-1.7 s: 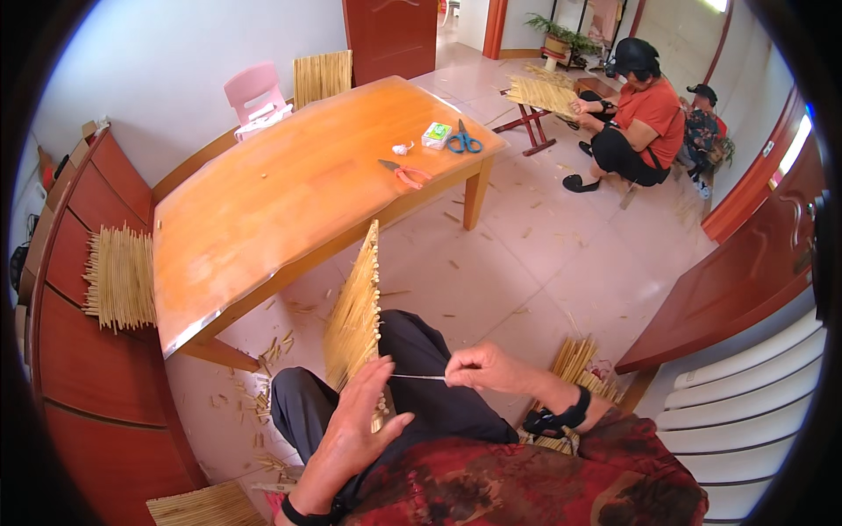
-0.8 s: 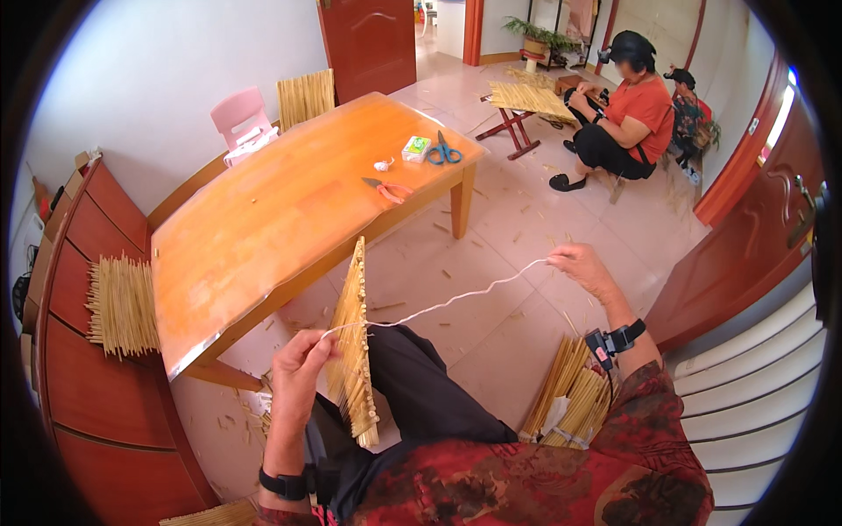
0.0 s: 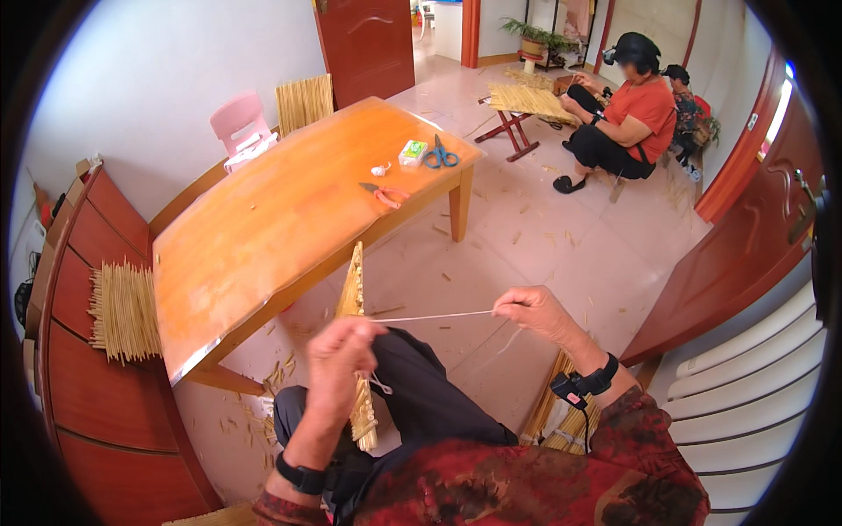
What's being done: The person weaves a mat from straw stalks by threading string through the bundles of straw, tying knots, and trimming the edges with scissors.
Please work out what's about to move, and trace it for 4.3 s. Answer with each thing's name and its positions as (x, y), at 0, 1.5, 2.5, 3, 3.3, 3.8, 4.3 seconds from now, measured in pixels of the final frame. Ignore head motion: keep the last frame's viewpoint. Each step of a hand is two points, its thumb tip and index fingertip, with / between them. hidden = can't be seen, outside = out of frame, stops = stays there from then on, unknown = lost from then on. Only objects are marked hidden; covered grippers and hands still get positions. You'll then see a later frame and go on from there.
straw stalk mat: (355, 309) (355, 309) (355, 309) (335, 352) (342, 349) (349, 348) (343, 346)
white string: (434, 316) (439, 344) (475, 308) (542, 332) (555, 357) (430, 380) (362, 360)
metal needle: hidden hidden hidden hidden hidden (474, 311) (366, 382)
left hand: (343, 325)/(357, 332) (378, 332)/(374, 303) (424, 377)/(412, 333) (403, 417)/(401, 391) (389, 437)/(389, 416) (377, 422)/(357, 393) (341, 419)/(328, 397)
right hand: (504, 314)/(501, 316) (495, 314)/(497, 309) (589, 189)/(580, 188) (734, 173)/(733, 168) (739, 178)/(743, 174) (456, 347)/(450, 349) (375, 361)/(373, 365)

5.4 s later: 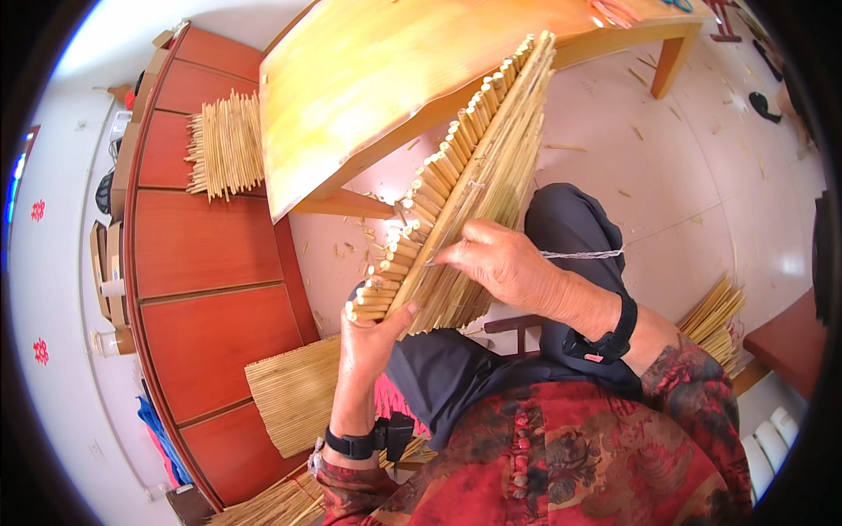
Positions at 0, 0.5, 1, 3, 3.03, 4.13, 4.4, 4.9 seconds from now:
straw stalk mat: (471, 197) (449, 192) (439, 191) (465, 198) (468, 199) (482, 262) (493, 258) (500, 257)
white string: (581, 255) (569, 246) (566, 247) (573, 254) (574, 254) hidden hidden hidden
metal needle: (433, 263) (413, 234) (418, 230) (448, 250) (450, 252) hidden hidden hidden
left hand: (413, 301)/(403, 274) (389, 271)/(386, 245) (395, 269)/(391, 238) (431, 291)/(419, 251) (434, 293)/(421, 253) (550, 388)/(527, 308) (546, 392)/(523, 312) (538, 397)/(520, 316)
right hand: (464, 260)/(447, 254) (449, 249)/(422, 238) (453, 247)/(426, 233) (478, 264)/(457, 250) (482, 266)/(460, 253) (616, 316)/(598, 310) (607, 332)/(587, 319) (598, 336)/(579, 327)

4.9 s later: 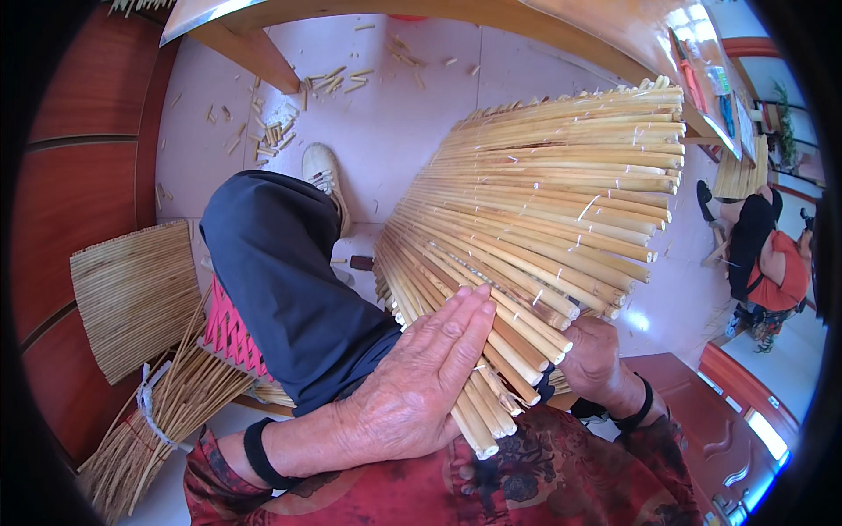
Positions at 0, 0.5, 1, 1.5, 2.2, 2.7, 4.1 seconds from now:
left hand: (475, 404)/(486, 304) (478, 406)/(486, 304) (483, 405)/(490, 309) (477, 400)/(490, 301) (477, 394)/(491, 295) (480, 395)/(494, 296) (496, 399)/(498, 299)
right hand: (545, 344)/(535, 331) (537, 339)/(521, 306) (538, 339)/(525, 309) (545, 344)/(522, 313) (531, 323)/(516, 296) (536, 328)/(524, 295) (545, 330)/(531, 299)

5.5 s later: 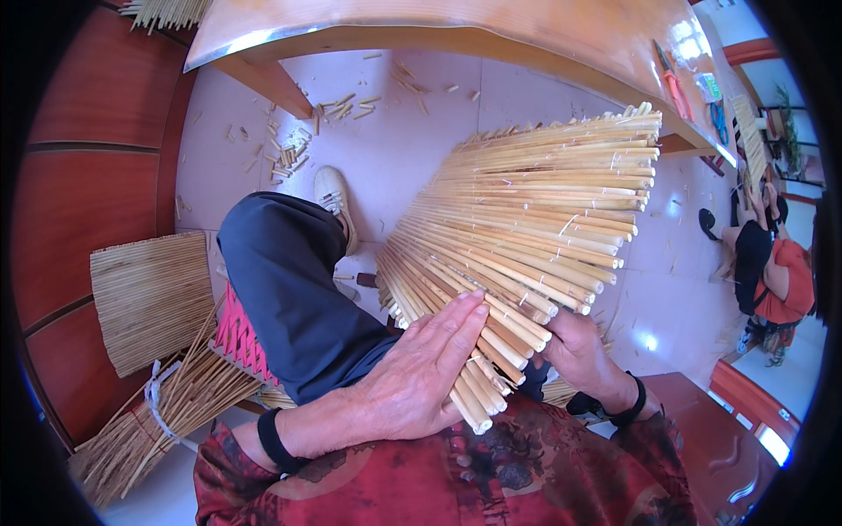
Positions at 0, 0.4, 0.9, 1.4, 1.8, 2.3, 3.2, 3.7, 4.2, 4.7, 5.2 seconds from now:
straw stalk mat: (513, 243) (504, 236) (504, 223) (511, 264) (644, 302) (755, 407) (514, 65) (393, 77) (396, 79) (390, 71) (382, 66)
white string: hidden hidden hidden (484, 308) (484, 308) (484, 308) (484, 308) (484, 308) (464, 313) (433, 320) (386, 329)
metal needle: hidden hidden hidden (529, 300) hidden hidden hidden hidden (397, 239) (358, 238) (293, 237)
left hand: (473, 398)/(478, 304) (471, 388)/(474, 299) (474, 359)/(477, 288) (498, 358)/(525, 320) (555, 391)/(613, 366) (589, 445)/(655, 461) (391, 275)/(447, 236) (337, 242)/(350, 205) (337, 248)/(350, 212) (352, 239)/(386, 206) (355, 235)/(390, 204)
right hand: (531, 330)/(512, 308) (518, 324)/(503, 300) (568, 276)/(542, 256) (628, 274)/(608, 256) (694, 389)/(703, 357) outside/(713, 508) (615, 274)/(637, 219) (496, 272)/(493, 260) (427, 261)/(426, 253) (399, 243)/(401, 237) (371, 179)/(365, 189)

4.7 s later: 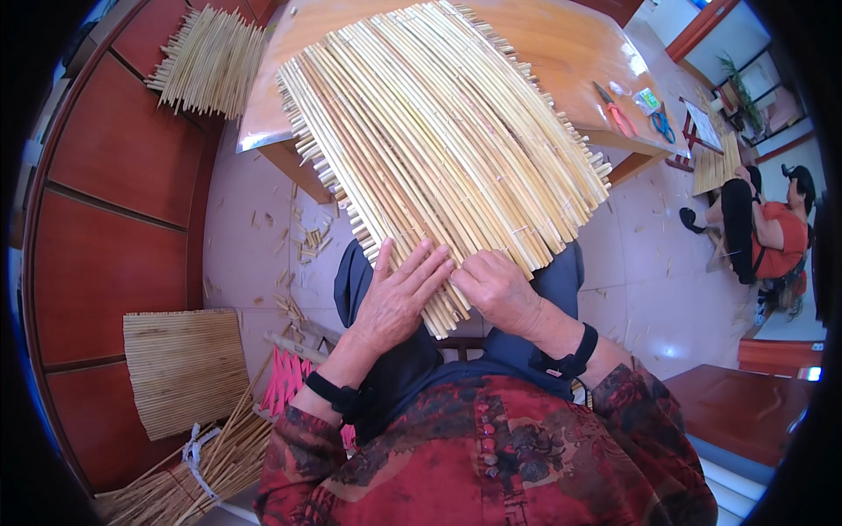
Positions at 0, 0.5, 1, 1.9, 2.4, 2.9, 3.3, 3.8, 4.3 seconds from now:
straw stalk mat: (437, 151) (435, 145) (431, 144) (420, 149) (435, 141) (432, 140) (441, 138) stops
white string: (527, 320) (514, 318) (535, 218) (461, 257) (584, 62) (492, 185) (518, 190) (530, 219) (513, 242)
metal needle: (466, 271) (451, 260) (465, 240) (489, 204) hidden hidden hidden hidden hidden
left hand: (418, 294)/(448, 260) (420, 290)/(451, 259) (413, 296)/(449, 259) (416, 291)/(440, 264) (424, 289)/(449, 263) (432, 289)/(450, 263) (434, 293)/(446, 266) (458, 270)/(449, 223) (447, 274)/(445, 226)
right hand: (466, 287)/(468, 281) (482, 223)/(473, 232) (616, 49)/(604, 52) (540, 134)/(522, 143) unknown

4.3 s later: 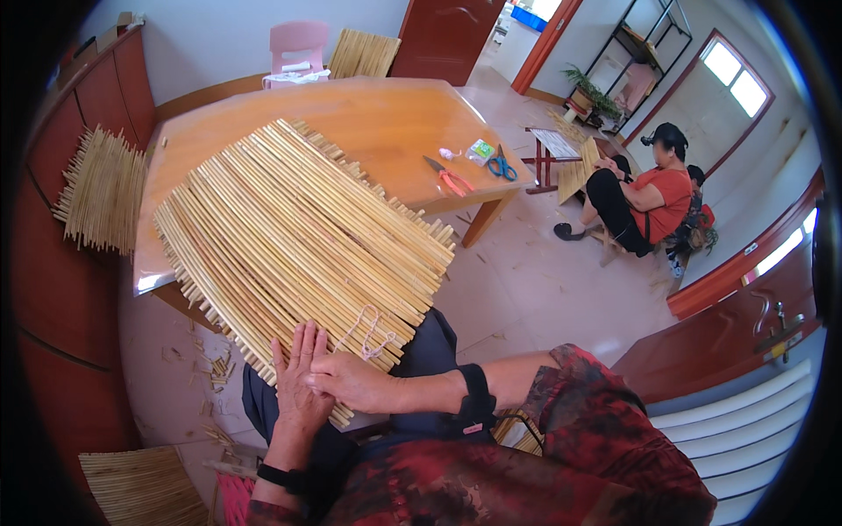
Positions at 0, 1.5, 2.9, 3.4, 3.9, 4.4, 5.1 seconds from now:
straw stalk mat: (300, 250) (309, 252) (287, 274) (285, 277) (288, 283) stops
white string: (368, 331) (558, 216) (330, 288) (334, 283) (337, 283) (336, 283) (331, 285)
left hand: (333, 370)/(318, 330) (386, 354)/(384, 339) (293, 417)/(304, 416) (346, 402)/(350, 383) (356, 396)/(354, 374) stops

